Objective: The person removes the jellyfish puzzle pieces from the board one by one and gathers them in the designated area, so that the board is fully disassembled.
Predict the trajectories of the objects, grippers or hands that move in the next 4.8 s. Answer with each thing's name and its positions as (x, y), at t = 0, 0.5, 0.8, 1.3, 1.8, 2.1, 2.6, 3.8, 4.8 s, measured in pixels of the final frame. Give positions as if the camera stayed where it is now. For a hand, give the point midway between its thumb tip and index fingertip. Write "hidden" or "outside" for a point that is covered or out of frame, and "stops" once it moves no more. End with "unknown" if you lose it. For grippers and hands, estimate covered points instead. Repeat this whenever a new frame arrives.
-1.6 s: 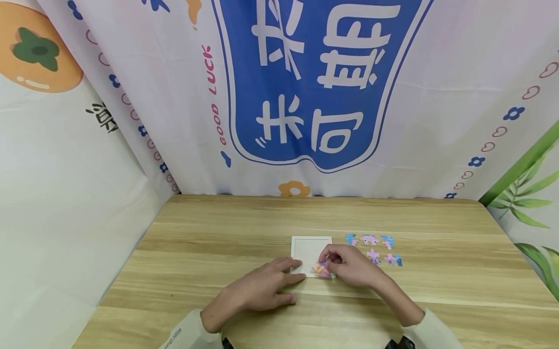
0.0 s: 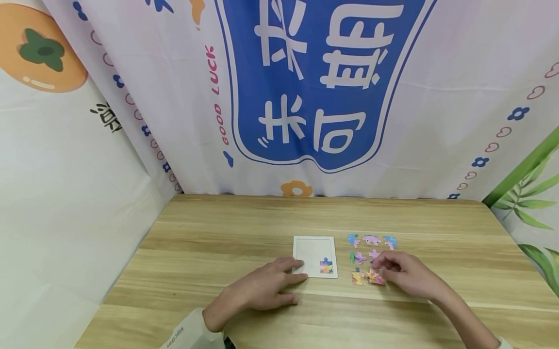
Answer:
right hand: (367, 271) (371, 274) (370, 275) (370, 278) (370, 278) (364, 274) (338, 267) (323, 267) (321, 261)

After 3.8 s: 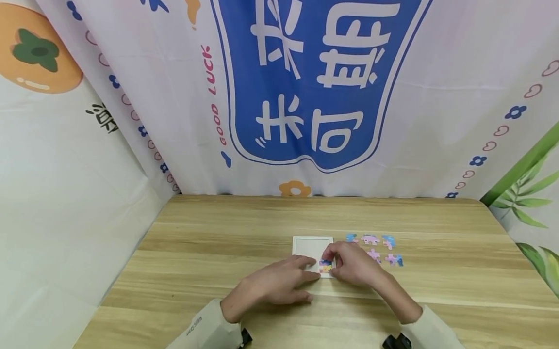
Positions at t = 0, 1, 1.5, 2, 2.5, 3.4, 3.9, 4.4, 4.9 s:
blue, pink and yellow corner puzzle piece: (326, 267) (326, 265) (327, 267) (331, 270) (348, 273) (392, 280) (403, 282) (400, 281) hidden
right hand: (321, 267) (319, 261) (319, 261) (324, 263) (340, 265) (382, 271) (392, 274) (390, 274) unknown

